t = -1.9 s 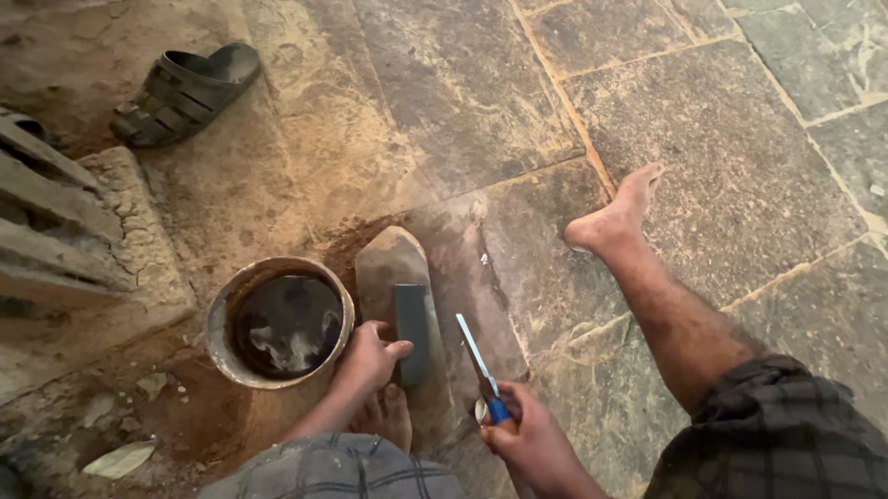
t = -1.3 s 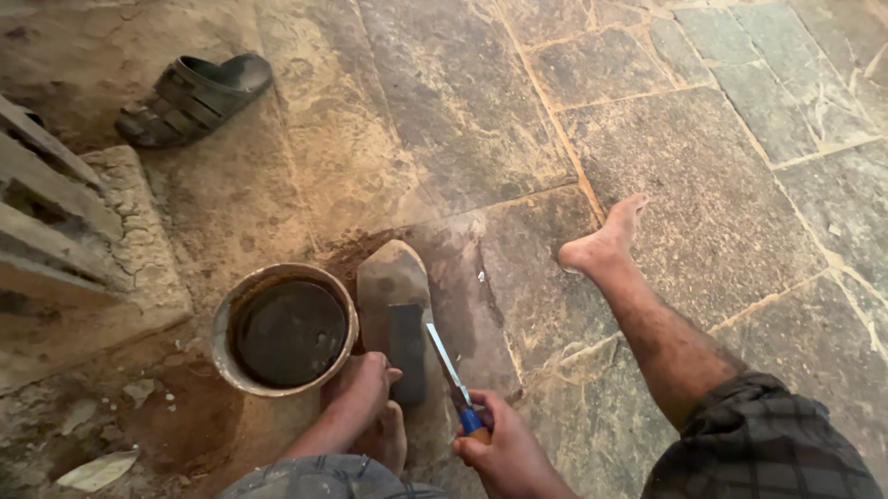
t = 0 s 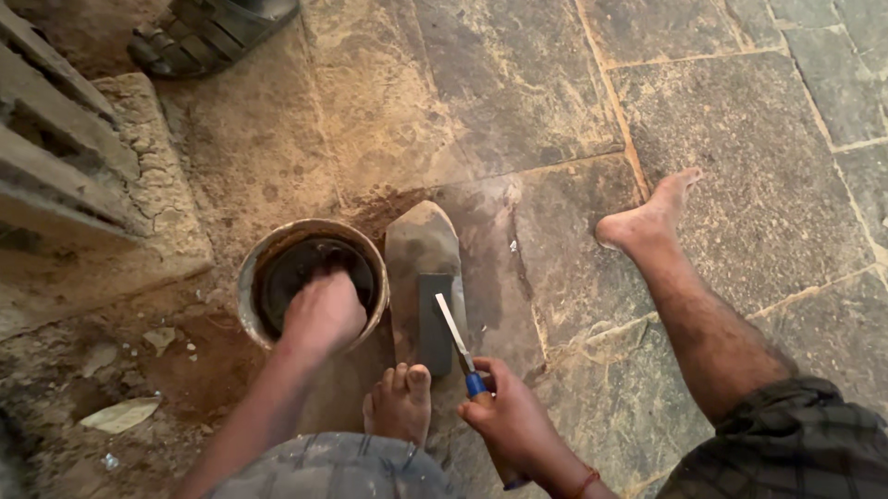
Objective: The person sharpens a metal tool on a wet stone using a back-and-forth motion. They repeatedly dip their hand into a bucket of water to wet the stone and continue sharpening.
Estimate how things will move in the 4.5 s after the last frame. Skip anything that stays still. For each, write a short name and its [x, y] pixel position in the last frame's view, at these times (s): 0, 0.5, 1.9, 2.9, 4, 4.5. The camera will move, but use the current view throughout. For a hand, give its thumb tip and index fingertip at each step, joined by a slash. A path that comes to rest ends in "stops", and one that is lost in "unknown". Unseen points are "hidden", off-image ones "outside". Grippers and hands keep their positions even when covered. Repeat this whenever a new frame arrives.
chisel with wooden handle and blue collar: [473, 381] [474, 385] [471, 374] [489, 450] [465, 369] [459, 384]
left hand: [348, 295]/[342, 288] [431, 361]/[450, 308] [427, 384]/[442, 315] [436, 437]/[446, 347] [445, 395]/[437, 306] [442, 406]/[437, 314]
right hand: [460, 408]/[473, 366] [468, 434]/[477, 364] [678, 160]/[620, 157] [646, 162]/[569, 151] [679, 153]/[626, 156] [645, 155]/[650, 187]

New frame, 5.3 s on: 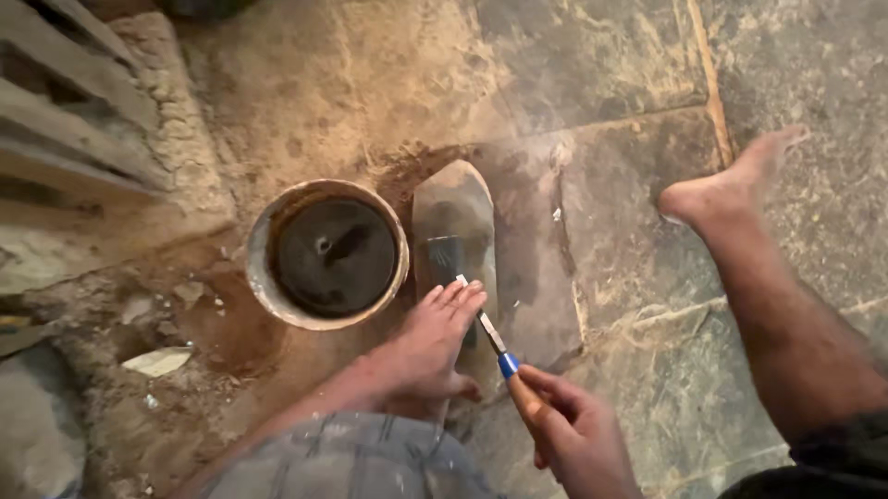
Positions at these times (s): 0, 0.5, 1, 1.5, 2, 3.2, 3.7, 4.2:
chisel with wooden handle and blue collar: [506, 363] [507, 326] [506, 376] [516, 427] [520, 451] [507, 362] [519, 406] [501, 352]
left hand: [481, 401]/[481, 302] [488, 363]/[479, 266] [481, 407]/[479, 306] [467, 458]/[485, 351] [476, 422]/[499, 347] [487, 398]/[482, 294] [483, 422]/[497, 334] [482, 392]/[481, 290]
right hand: [767, 139]/[718, 151] [752, 153]/[711, 174] [540, 374]/[527, 349] [754, 178]/[689, 158] [787, 156]/[734, 166] [539, 384]/[521, 356] [538, 388]/[520, 360] [518, 410]/[513, 366]

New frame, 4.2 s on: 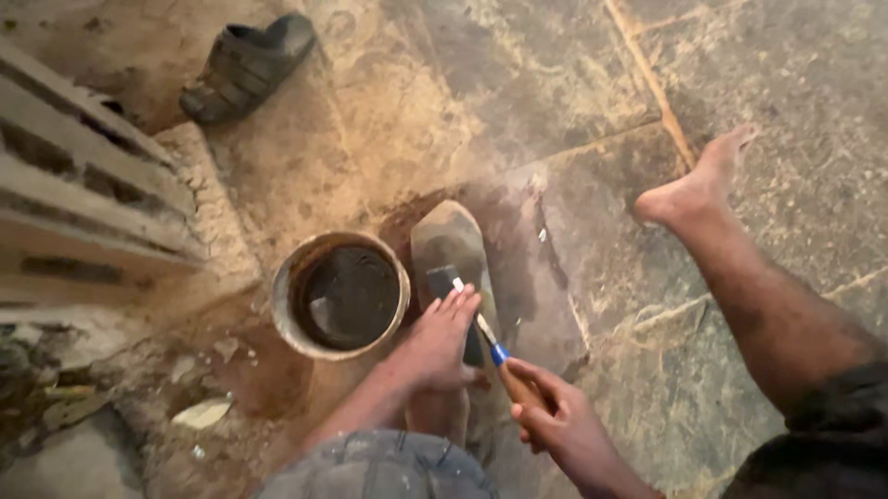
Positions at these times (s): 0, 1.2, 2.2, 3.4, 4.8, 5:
chisel with wooden handle and blue collar: [498, 353] [487, 303] [509, 331] [503, 338] [501, 315] [518, 359]
left hand: [484, 394]/[473, 298] [493, 348]/[467, 261] [502, 364]/[480, 272] [488, 364]/[470, 275] [504, 358]/[471, 267] [505, 390]/[482, 295]
right hand: [519, 406]/[511, 366] [495, 308]/[490, 298] [530, 366]/[520, 345] [522, 354]/[511, 330] [556, 275]/[547, 265] [539, 352]/[532, 337]

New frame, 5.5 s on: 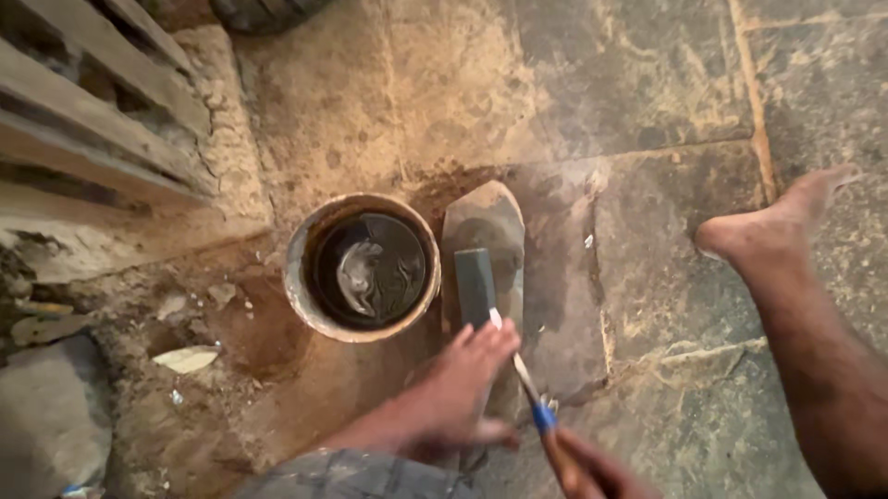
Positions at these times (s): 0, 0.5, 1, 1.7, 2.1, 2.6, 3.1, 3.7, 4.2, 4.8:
chisel with wooden handle and blue collar: [541, 414] [542, 448] [549, 457] [526, 330] [524, 343] [530, 342] [543, 340] [541, 375] [538, 397] [550, 413]
left hand: [506, 443]/[510, 336] [505, 455]/[511, 348] [501, 467]/[511, 354] [515, 357]/[497, 259] [510, 376]/[502, 276] [517, 366]/[505, 269] [521, 362]/[511, 268] [515, 392]/[510, 294] [508, 416]/[506, 315] [508, 432]/[510, 325]
right hand: [560, 366]/[553, 343] [795, 178]/[741, 184] [626, 322]/[611, 300] [547, 389]/[540, 357] [548, 397]/[539, 366] [554, 396]/[545, 368] [566, 393]/[557, 366] [568, 412]/[559, 386] [554, 410]/[549, 382] [553, 402]/[546, 376]

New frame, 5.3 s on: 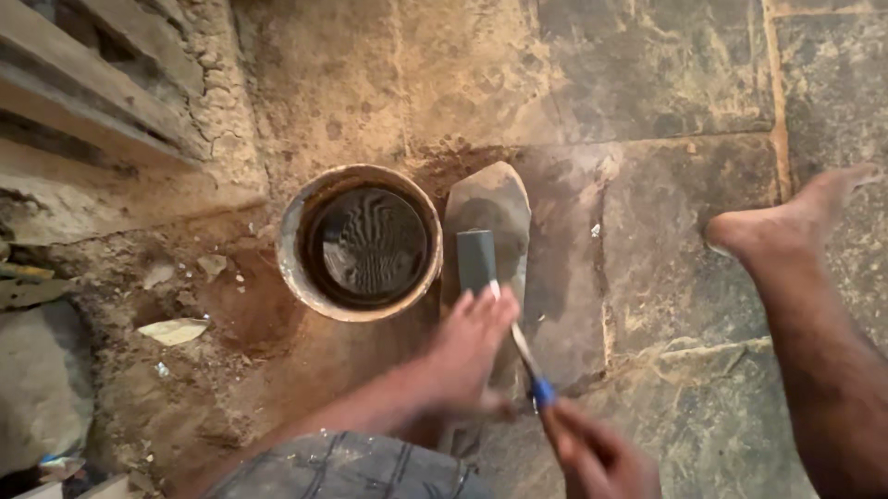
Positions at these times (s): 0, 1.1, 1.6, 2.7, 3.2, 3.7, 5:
chisel with wooden handle and blue collar: [541, 391] [536, 422] [542, 436] [530, 339] [523, 344] [516, 340] [497, 369]
left hand: [505, 404]/[508, 300] [490, 269]/[498, 300] [524, 303]/[535, 312] [426, 336]/[406, 270] [357, 327]/[362, 263] [371, 240]/[365, 238] [462, 378]/[476, 324]
right hand: [550, 392]/[542, 369] [547, 471]/[538, 402] [538, 468]/[526, 408] [528, 365]/[537, 325] [521, 374]/[529, 326] [520, 377]/[512, 317] [722, 224]/[772, 211]

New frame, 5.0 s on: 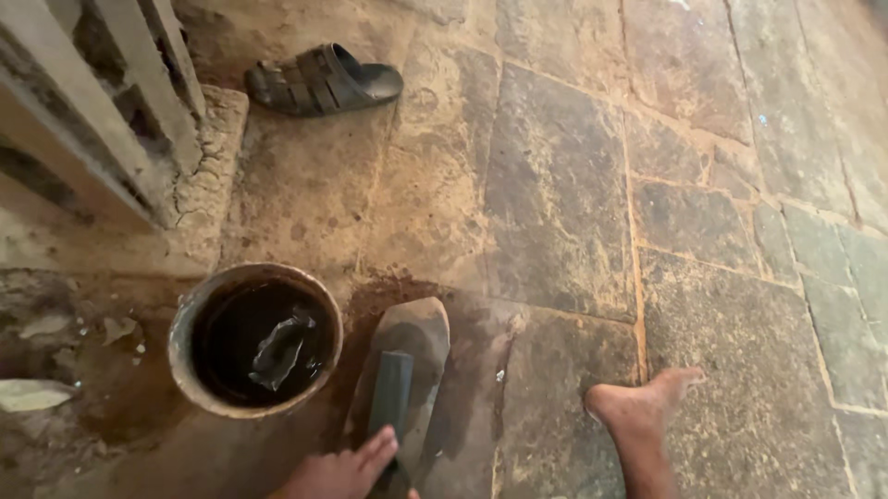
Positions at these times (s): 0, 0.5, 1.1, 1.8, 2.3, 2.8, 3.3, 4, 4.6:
chisel with wooden handle and blue collar: [402, 480] [399, 461] [415, 402] [417, 444] [415, 453] [414, 467] [414, 464] [409, 369] [411, 418]
left hand: [365, 487]/[389, 429] [354, 457]/[378, 405] [389, 435]/[383, 349] [389, 487]/[392, 393] [387, 496]/[393, 398] outside/[392, 409] outside/[383, 401] [417, 411]/[399, 322] [386, 459]/[391, 375]
right hand: [598, 363]/[631, 360] [650, 346]/[657, 354] [466, 411]/[473, 348] [622, 341]/[635, 327] [439, 453]/[428, 382] [429, 462]/[416, 395] [435, 492]/[418, 421] [431, 441]/[416, 381] [428, 491]/[414, 416]

